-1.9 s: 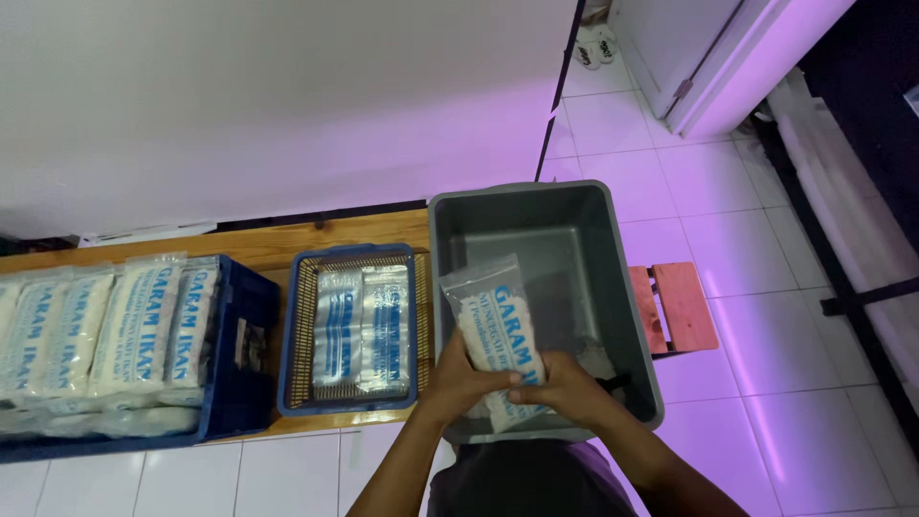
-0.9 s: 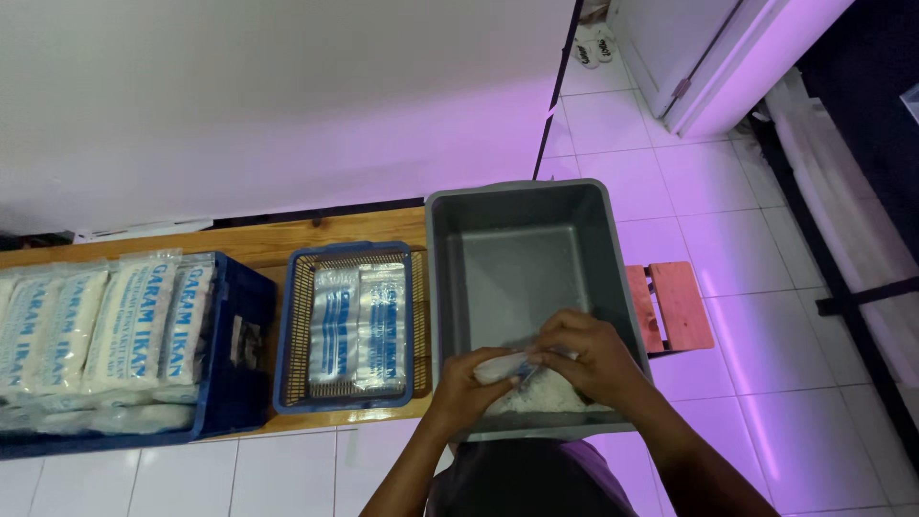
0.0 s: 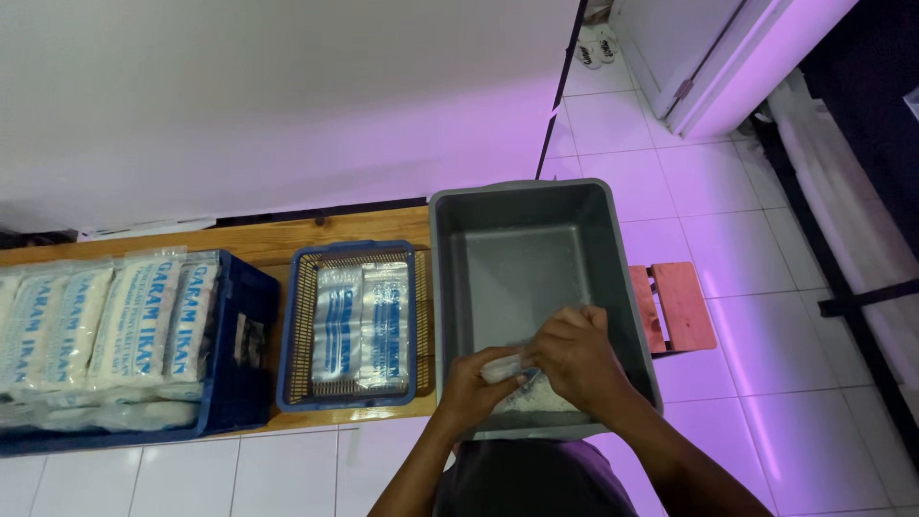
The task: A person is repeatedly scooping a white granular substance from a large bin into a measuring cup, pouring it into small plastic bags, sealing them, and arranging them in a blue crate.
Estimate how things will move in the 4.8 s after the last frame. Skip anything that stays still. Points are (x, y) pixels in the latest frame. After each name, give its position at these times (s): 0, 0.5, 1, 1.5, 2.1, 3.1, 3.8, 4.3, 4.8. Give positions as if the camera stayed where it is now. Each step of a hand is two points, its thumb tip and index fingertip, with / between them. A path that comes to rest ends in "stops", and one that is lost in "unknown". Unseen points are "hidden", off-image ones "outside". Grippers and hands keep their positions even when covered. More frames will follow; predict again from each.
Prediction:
filled salt bag with blue lettering: (510, 371) (508, 366) (506, 366) (502, 368) (504, 373) (521, 364) (454, 373) (378, 400) (358, 395)
left hand: (525, 380)/(523, 350) (525, 376)/(523, 350) (524, 374)/(521, 344) (526, 373)/(525, 350) (525, 374)/(518, 370) (536, 371)/(528, 347) (440, 343)/(443, 331) (367, 379)/(374, 367) (336, 366)/(352, 354)
right hand: (529, 353)/(529, 359) (526, 356)/(527, 354) (521, 354)/(520, 352) (518, 356)/(509, 355) (511, 347)/(501, 362) (543, 329)/(545, 344) (471, 387)/(461, 380) (388, 399)/(381, 408) (376, 395)/(364, 407)

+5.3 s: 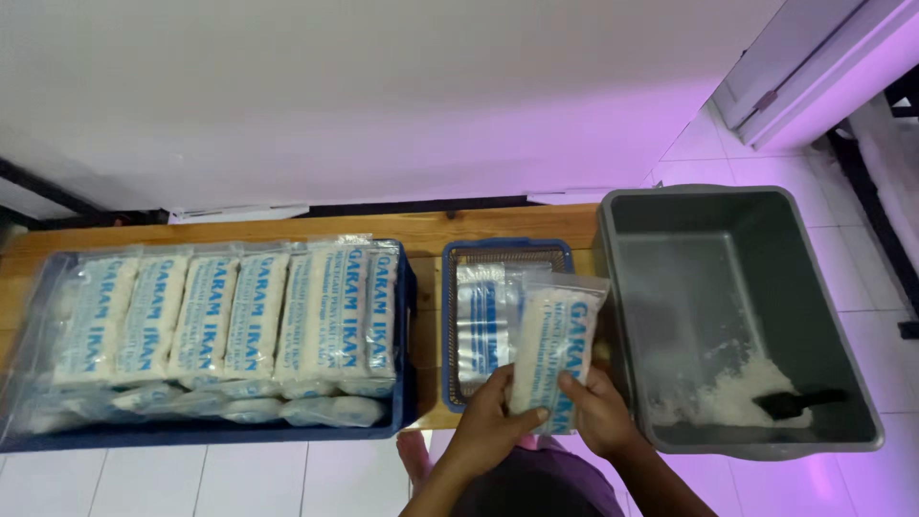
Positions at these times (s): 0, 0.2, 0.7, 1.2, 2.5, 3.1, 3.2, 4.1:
filled salt bag with blue lettering: (556, 352) (514, 359) (415, 394) (388, 368) (312, 295) (309, 296) (311, 296) (284, 303)
left hand: (545, 410)/(532, 369) (497, 405)/(495, 374) (406, 426)/(420, 396) (384, 395)/(395, 373) (307, 332)/(311, 314) (304, 343)/(296, 305) (305, 346)/(299, 304) (337, 419)/(349, 384)
right hand: (562, 375)/(545, 361) (524, 378)/(512, 367) (453, 379)/(441, 364) (402, 369)/(403, 345) (316, 341)/(329, 316) (318, 357)/(340, 322) (326, 366)/(338, 325) (431, 348)/(432, 336)

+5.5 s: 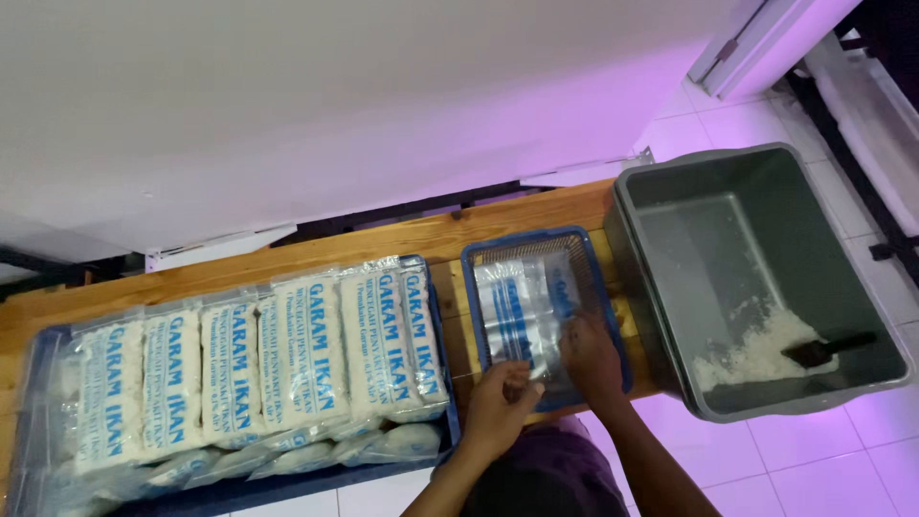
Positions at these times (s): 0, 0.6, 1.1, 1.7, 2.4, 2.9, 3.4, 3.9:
clear plastic bag with blue lettering: (547, 316) (585, 334) (672, 348) (705, 359) (791, 313) (792, 311) (725, 317) (700, 328)
small black scoop: (824, 349) (824, 349) (824, 349) (824, 349) (824, 349) (824, 349) (782, 321) (760, 314)
left hand: (538, 385)/(531, 370) (609, 348)/(560, 291) (691, 379)/(647, 305) (750, 401)/(706, 322) (824, 352)/(823, 282) (780, 335)/(755, 283) (740, 332)/(704, 286) (719, 341)/(676, 304)
right hand: (566, 337)/(566, 328) (612, 389)/(618, 389) (706, 344)/(695, 326) (716, 368)/(719, 376) (820, 344)/(813, 301) (836, 315)/(829, 287) (781, 302)/(778, 300) (754, 291)/(734, 290)

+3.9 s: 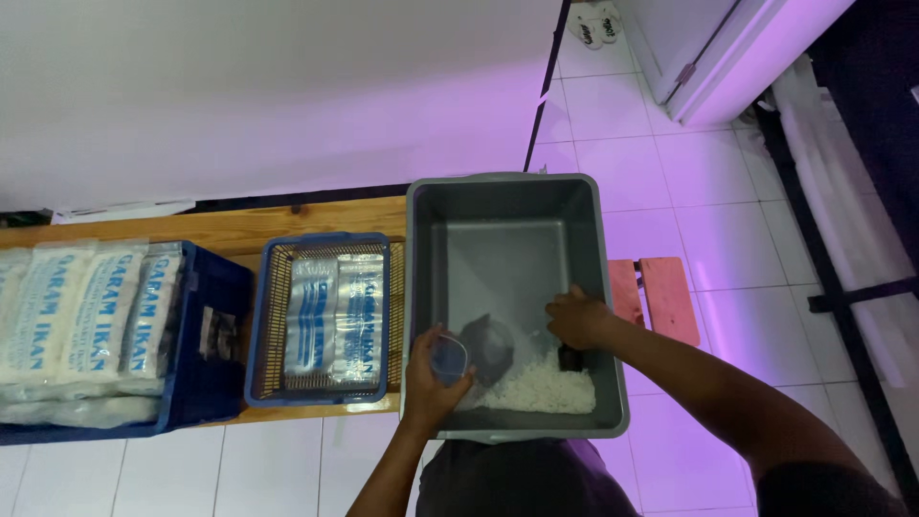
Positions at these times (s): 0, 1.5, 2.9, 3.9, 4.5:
clear plastic bag with blue lettering: (457, 356) (481, 350) (450, 331) stops
small black scoop: (570, 352) (492, 334) (543, 374) (455, 324) (550, 337)
left hand: (473, 372)/(439, 329) (506, 369)/(477, 307) (469, 351)/(438, 298) (468, 357)/(446, 301) (466, 353)/(443, 304)
right hand: (569, 328)/(560, 324) (504, 320)/(503, 314) (536, 346)/(535, 358) (469, 320)/(468, 313) (545, 314)/(545, 315)

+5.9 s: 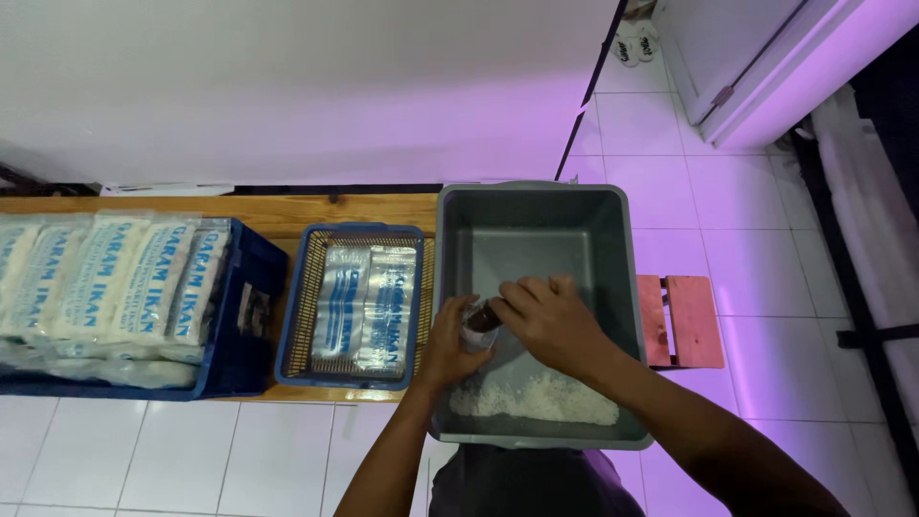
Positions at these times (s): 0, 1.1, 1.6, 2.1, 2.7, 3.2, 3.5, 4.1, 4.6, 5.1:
small black scoop: (488, 316) (589, 376) (555, 338) (489, 320) (551, 372) (562, 365) (538, 316) (535, 287) (567, 384) (556, 343)
right hand: (505, 305)/(499, 306) (594, 349)/(590, 352) (573, 309)/(554, 309) (503, 312)/(502, 310) (549, 348)/(551, 358) (574, 344)/(566, 345) (567, 298)/(562, 296) (567, 269)/(552, 265) (559, 338)/(564, 345) (572, 319)/(564, 322)

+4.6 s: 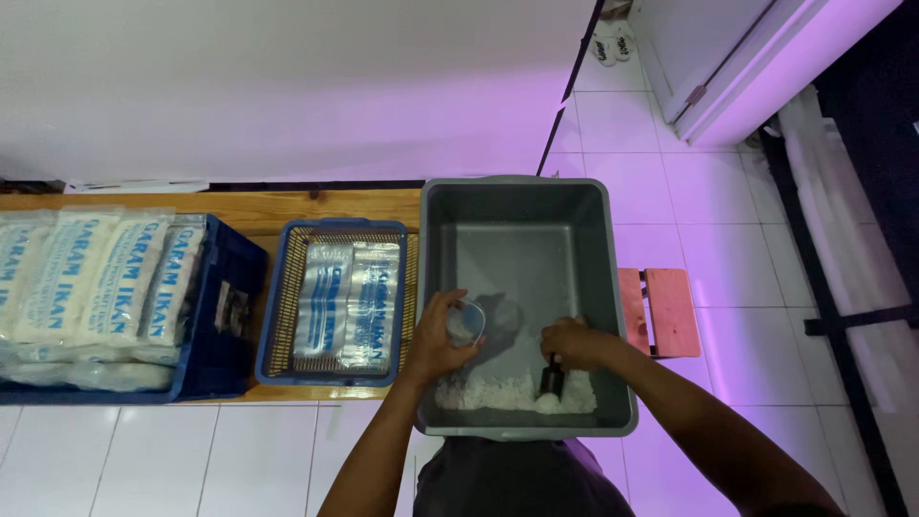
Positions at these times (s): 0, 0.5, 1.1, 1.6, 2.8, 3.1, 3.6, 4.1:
small black scoop: (551, 379) (540, 338) (477, 315) (561, 279) (505, 385) (520, 371) (470, 318) (546, 300)
right hand: (543, 334)/(548, 340) (555, 314)/(547, 318) (495, 305)/(494, 305) (567, 263)/(567, 267) (520, 367)/(515, 367) (544, 356)/(538, 353) (492, 311)/(491, 313) (573, 300)/(576, 294)

